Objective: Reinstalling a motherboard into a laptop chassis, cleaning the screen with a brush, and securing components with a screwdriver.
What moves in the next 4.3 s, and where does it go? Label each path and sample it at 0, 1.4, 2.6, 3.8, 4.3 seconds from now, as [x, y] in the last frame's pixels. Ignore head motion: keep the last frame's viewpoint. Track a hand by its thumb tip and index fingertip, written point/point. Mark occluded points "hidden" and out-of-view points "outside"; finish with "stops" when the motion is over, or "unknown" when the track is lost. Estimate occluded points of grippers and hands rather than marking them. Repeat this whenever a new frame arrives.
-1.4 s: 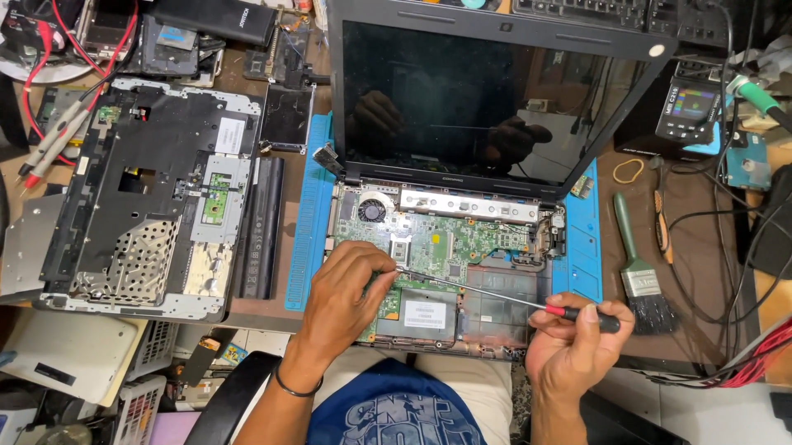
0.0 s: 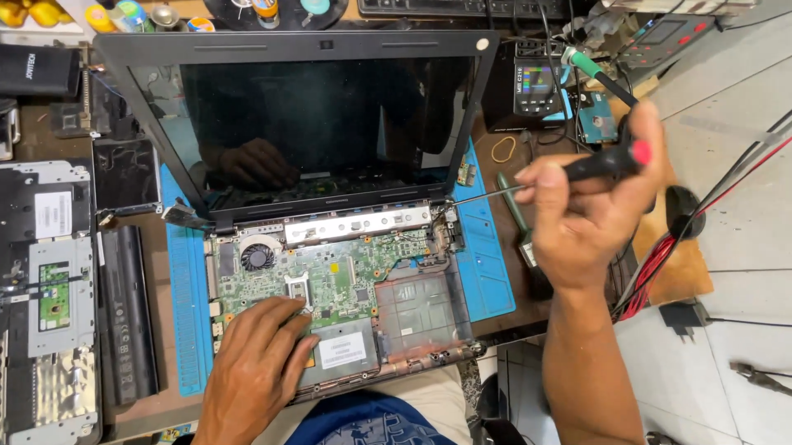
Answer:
long screwdriver with black and red handle: [559, 174] [513, 180] [491, 168] [506, 184] [512, 171]
left hand: [316, 345]/[308, 318] [322, 330]/[306, 329] [477, 187]/[480, 184] [495, 203]/[504, 195] [488, 201]/[498, 186]
right hand: [559, 163]/[648, 122] [509, 185]/[529, 149] [492, 196]/[493, 126] [525, 179]/[531, 137] [504, 185]/[521, 127]

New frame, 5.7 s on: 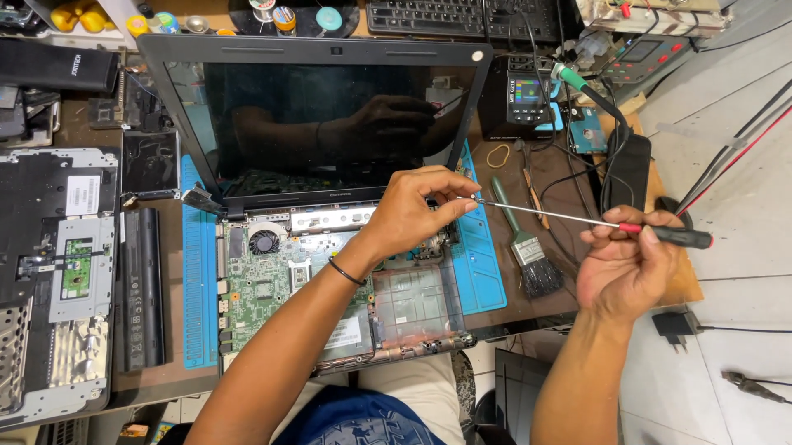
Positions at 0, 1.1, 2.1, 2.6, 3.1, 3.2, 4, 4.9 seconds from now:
long screwdriver with black and red handle: [613, 225] [592, 250] [593, 270] [614, 271] [606, 264] [606, 264] [615, 268] [531, 187]
left hand: [475, 204]/[479, 192] [472, 211]/[464, 204] [460, 185]/[465, 189] [447, 170]/[455, 175] [462, 182]/[462, 197] [464, 184]/[462, 200] [477, 200]/[471, 209] [426, 152]/[438, 166]
right hand: [645, 233]/[651, 220] [623, 264]/[630, 254] [627, 288]/[634, 278] [659, 291]/[660, 279] [649, 285]/[654, 274] [647, 285]/[652, 274] [607, 261]/[620, 254] [483, 189]/[486, 195]

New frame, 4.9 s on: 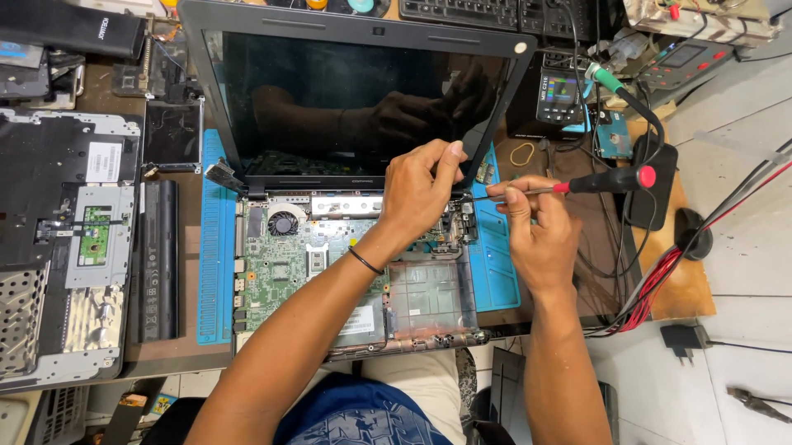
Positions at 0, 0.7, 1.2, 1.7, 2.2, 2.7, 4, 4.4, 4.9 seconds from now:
long screwdriver with black and red handle: [563, 187] [534, 167] [525, 158] [523, 154] [518, 159] [523, 163] [593, 258] [532, 273] [545, 280]
left hand: [457, 143]/[466, 159] [458, 154]/[465, 162] [473, 198]/[480, 184] [487, 192]/[494, 178] [484, 185]/[488, 185] [488, 191]/[494, 180] [463, 162]/[478, 167] [462, 156]/[473, 168] [486, 182]/[493, 180]
right hand: [513, 185]/[515, 192] [488, 178]/[488, 181] [470, 170]/[504, 206] [486, 168]/[498, 172] [496, 168]/[496, 152] [540, 152]/[555, 111] [612, 289]/[639, 303] [537, 309]/[549, 322] [560, 313]/[560, 302]

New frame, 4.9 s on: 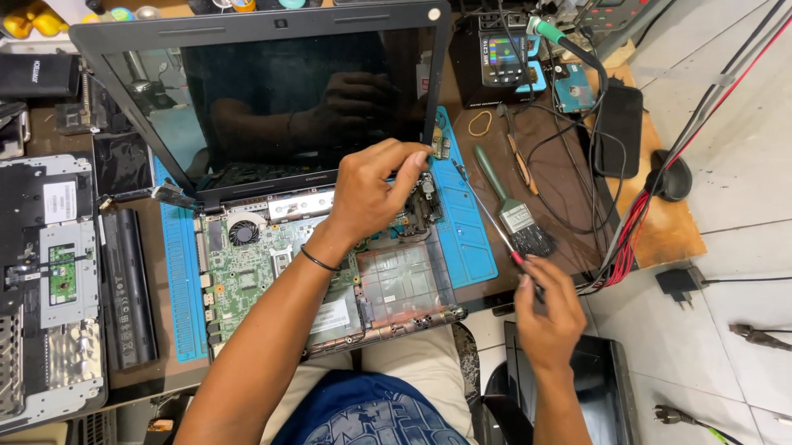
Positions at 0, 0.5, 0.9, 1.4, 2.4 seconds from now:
long screwdriver with black and red handle: [507, 245] [544, 248] [516, 245] [509, 231] [504, 252]
left hand: [419, 155]/[430, 152] [421, 149]/[432, 132] [428, 157]/[433, 147] [428, 154]/[437, 150] [425, 175]/[430, 171]
right hand: [529, 276]/[528, 264] [589, 287]/[588, 283] [557, 284]/[558, 278] [515, 272]/[513, 260] [438, 324]/[442, 295]

